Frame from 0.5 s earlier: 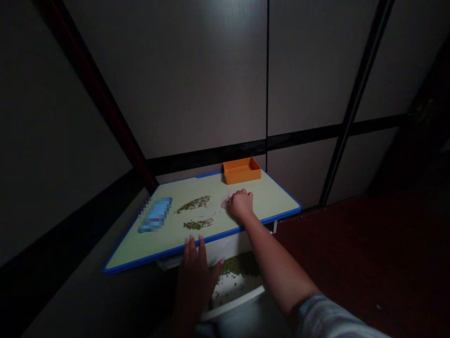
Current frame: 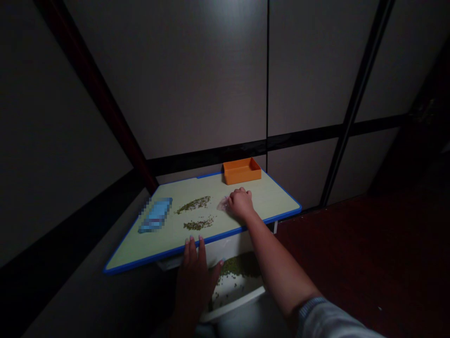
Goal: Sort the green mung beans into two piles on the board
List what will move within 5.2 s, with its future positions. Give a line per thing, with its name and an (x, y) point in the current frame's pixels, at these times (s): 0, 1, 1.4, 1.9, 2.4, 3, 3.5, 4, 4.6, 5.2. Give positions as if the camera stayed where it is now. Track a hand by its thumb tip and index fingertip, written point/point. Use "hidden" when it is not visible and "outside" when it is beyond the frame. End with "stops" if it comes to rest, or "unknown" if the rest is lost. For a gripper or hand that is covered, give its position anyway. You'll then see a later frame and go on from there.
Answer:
clear pinkish plastic scraper: (225, 204) (226, 210) (225, 212) (226, 219) (220, 219) (214, 223) (217, 220) (229, 205) (216, 212) (222, 215)
right hand: (228, 198)/(230, 202) (228, 204)/(230, 207) (226, 206)/(228, 210) (225, 215)/(229, 221) (220, 213)/(223, 219) (214, 215)/(218, 220) (219, 213)/(222, 218) (233, 200)/(234, 204) (221, 204)/(223, 207) (223, 210)/(227, 214)

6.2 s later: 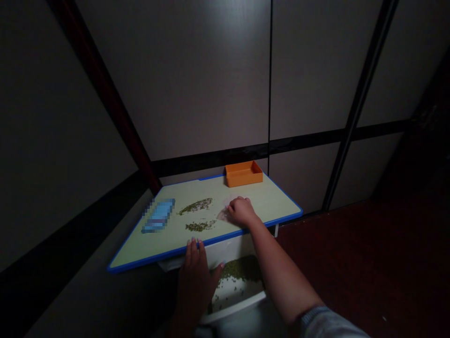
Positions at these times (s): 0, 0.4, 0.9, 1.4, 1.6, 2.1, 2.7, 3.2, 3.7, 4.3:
clear pinkish plastic scraper: (225, 213) (229, 206) (217, 208) (221, 216) (225, 212) (228, 215) (222, 212) (226, 217) stops
right hand: (228, 207)/(230, 211) (232, 202)/(235, 204) (220, 204)/(222, 205) (223, 210)/(225, 213) (228, 207)/(231, 211) (231, 210)/(234, 214) (225, 207)/(228, 209) (228, 211)/(231, 216) stops

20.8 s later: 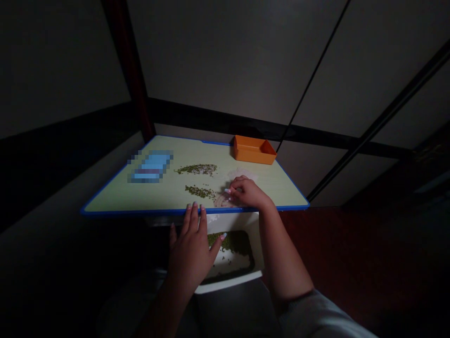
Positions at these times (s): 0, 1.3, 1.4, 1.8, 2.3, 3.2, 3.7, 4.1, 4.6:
clear pinkish plastic scraper: (224, 195) (223, 194) (224, 194) (228, 191) (231, 185) (235, 184) (238, 182) (233, 183) (222, 177)
right hand: (228, 190)/(231, 197) (226, 190)/(229, 196) (227, 190)/(230, 194) (231, 187)/(234, 191) (236, 182)/(237, 187) (238, 182)/(240, 187) (244, 178)/(244, 182) (237, 178)/(239, 182) (226, 171)/(228, 176)

